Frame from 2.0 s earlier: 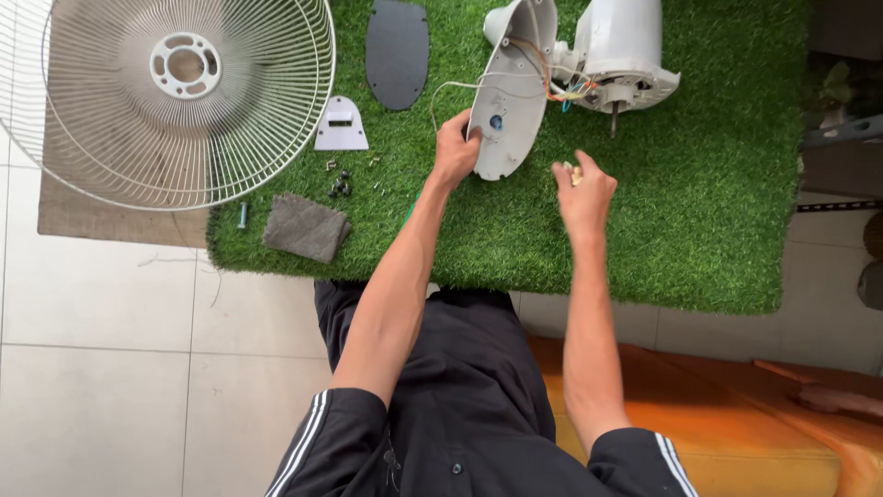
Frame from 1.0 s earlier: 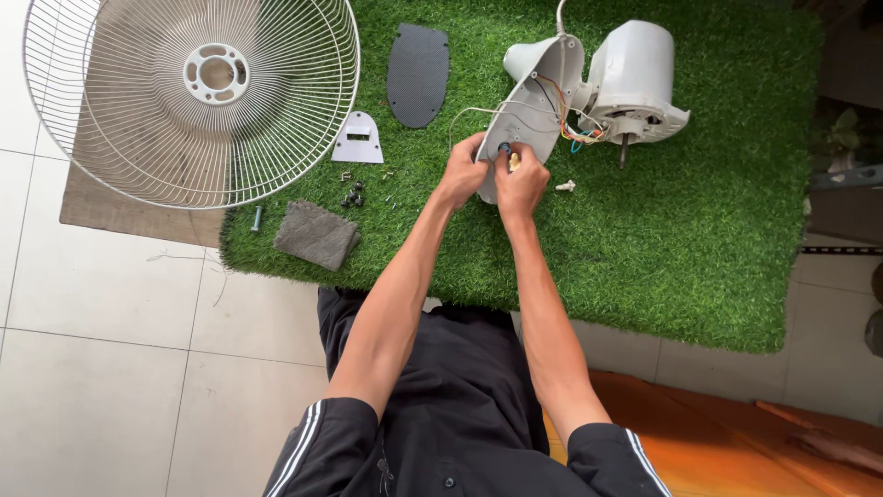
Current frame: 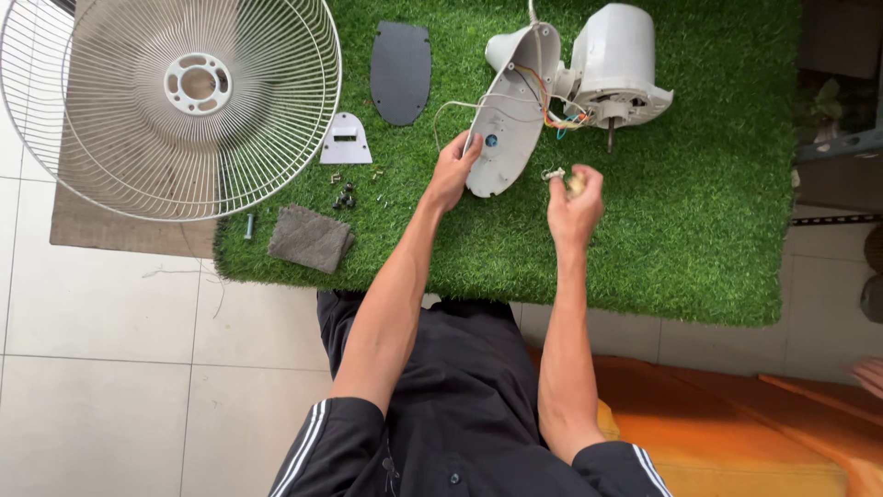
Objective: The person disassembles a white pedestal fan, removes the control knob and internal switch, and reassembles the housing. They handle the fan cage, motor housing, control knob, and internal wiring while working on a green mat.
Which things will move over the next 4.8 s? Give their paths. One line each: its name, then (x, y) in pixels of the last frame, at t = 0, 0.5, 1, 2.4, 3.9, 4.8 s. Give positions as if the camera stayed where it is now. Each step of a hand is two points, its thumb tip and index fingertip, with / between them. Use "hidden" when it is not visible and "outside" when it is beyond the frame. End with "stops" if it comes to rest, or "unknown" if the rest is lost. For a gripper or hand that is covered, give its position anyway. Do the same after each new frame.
yellowish plastic bracket: (575, 182) (510, 148) (515, 149) (502, 141) hidden (587, 186)
small white plastic knob pin: (556, 173) (556, 173) (556, 173) (556, 173) (556, 174) (601, 186)
right hand: (556, 174)/(574, 166) (507, 158)/(517, 137) (506, 155)/(518, 139) (493, 147)/(502, 135) (558, 179)/(560, 162) (593, 188)/(600, 177)

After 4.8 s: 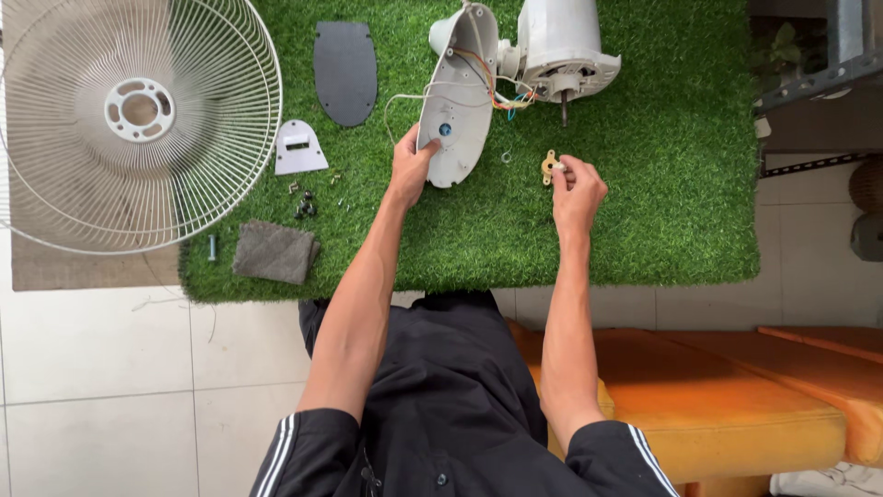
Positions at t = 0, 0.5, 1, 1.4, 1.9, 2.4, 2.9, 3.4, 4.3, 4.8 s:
yellowish plastic bracket: (549, 167) (549, 167) (549, 167) (549, 167) (548, 166) (549, 170) (552, 169) (568, 158) (494, 147) (469, 137)
small white plastic knob pin: (559, 166) (549, 161) (555, 164) (557, 163) (553, 159) (553, 160) (564, 161) (576, 162) (493, 151) (474, 142)
right hand: (555, 168)/(561, 156) (552, 165)/(555, 152) (559, 167)/(558, 152) (557, 167)/(562, 157) (549, 164)/(554, 153) (557, 158)/(560, 158) (552, 166)/(558, 160) (566, 175)/(590, 155) (502, 161)/(505, 141) (469, 149)/(477, 140)

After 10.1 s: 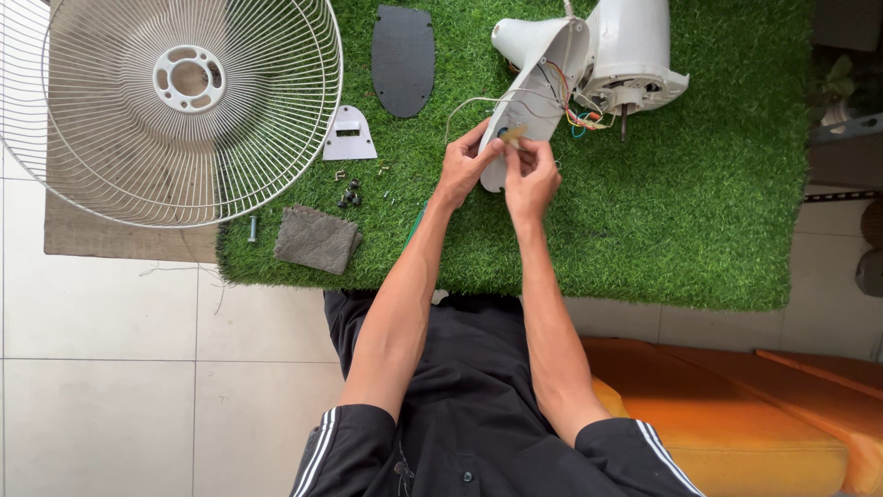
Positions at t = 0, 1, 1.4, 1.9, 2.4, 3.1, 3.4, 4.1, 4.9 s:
yellowish plastic bracket: (513, 134) (513, 140) (540, 148) (578, 165) (567, 165) (555, 168) (555, 167) (549, 167) (520, 147)
small white plastic knob pin: hidden (515, 145) (545, 156) (587, 171) (574, 166) (561, 168) (561, 176) hidden hidden
right hand: (509, 147)/(519, 143) (496, 138)/(522, 139) (534, 152)/(550, 150) (578, 176)/(591, 163) (575, 173)/(584, 153) (563, 178)/(571, 162) (546, 171)/(560, 168) (543, 174)/(556, 164) (529, 150)/(522, 138)

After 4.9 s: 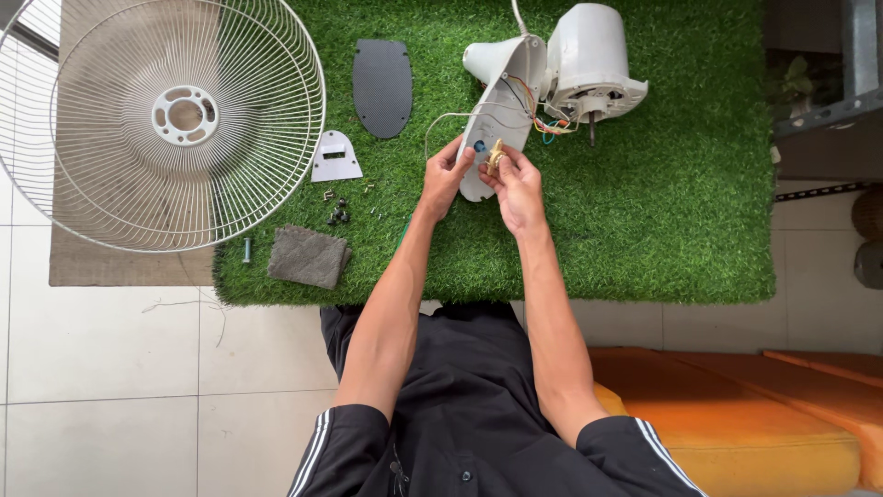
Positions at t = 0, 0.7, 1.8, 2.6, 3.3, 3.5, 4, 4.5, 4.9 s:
white fan neck housing: (502, 110) (503, 109) (502, 109) (500, 106) (498, 107) (499, 105) (497, 111) (455, 97) (472, 96)
yellowish plastic bracket: (495, 155) (484, 153) (484, 150) (485, 149) (487, 150) (489, 149) (491, 150) (460, 111) (470, 127)
small white plastic knob pin: hidden hidden hidden hidden (491, 153) (494, 152) (493, 157) (463, 112) (472, 131)
switch with colored wires: (555, 127) (555, 127) (555, 127) (555, 127) (555, 127) (555, 127) (555, 127) (535, 95) (519, 67)
left hand: (472, 149)/(470, 132) (471, 151)/(470, 134) (471, 151)/(470, 133) (474, 149)/(473, 133) (480, 151)/(475, 137) (482, 153)/(477, 138) (488, 159)/(480, 141) (453, 107)/(451, 112) (464, 133)/(459, 130)
right hand: (503, 156)/(496, 146) (496, 153)/(493, 143) (491, 149)/(491, 146) (488, 149)/(491, 151) (488, 159)/(492, 149) (489, 159)/(494, 150) (506, 166)/(512, 151) (555, 194)/(556, 188) (554, 184)/(557, 173)

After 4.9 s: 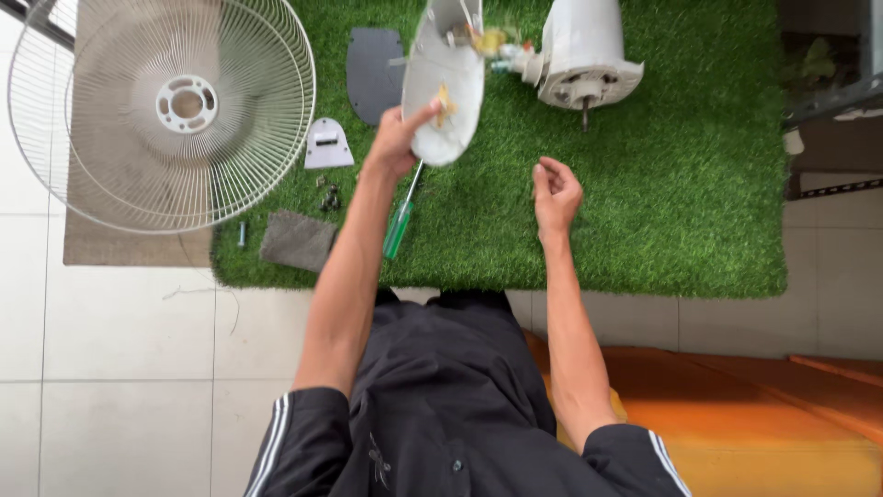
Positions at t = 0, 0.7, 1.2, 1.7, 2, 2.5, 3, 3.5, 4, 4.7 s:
white fan neck housing: (447, 76) (482, 103) (484, 106) (481, 105) (480, 106) (484, 93) (473, 104) stops
yellowish plastic bracket: (441, 105) (512, 141) (533, 174) stops
small white plastic knob pin: (437, 105) (496, 146) (534, 173) stops
switch with colored wires: (488, 43) (532, 103) (532, 114) (489, 138) (493, 139) (498, 142) (504, 145) (490, 139) (485, 140) (481, 142)
left hand: (438, 112)/(438, 112) (459, 132)/(464, 125) (457, 137)/(462, 129) (451, 137)/(460, 135) (454, 140)/(454, 128) (458, 145)/(456, 128) (450, 136)/(455, 126) (446, 134)/(455, 127) stops
right hand: (536, 166)/(540, 156) (510, 148)/(515, 130) (525, 123)/(536, 98) (477, 142)/(478, 127) (463, 122)/(475, 99) (419, 122)/(419, 117) (449, 263)/(453, 259) (478, 151)/(477, 136) (487, 154)/(491, 140) (467, 157)/(476, 154)

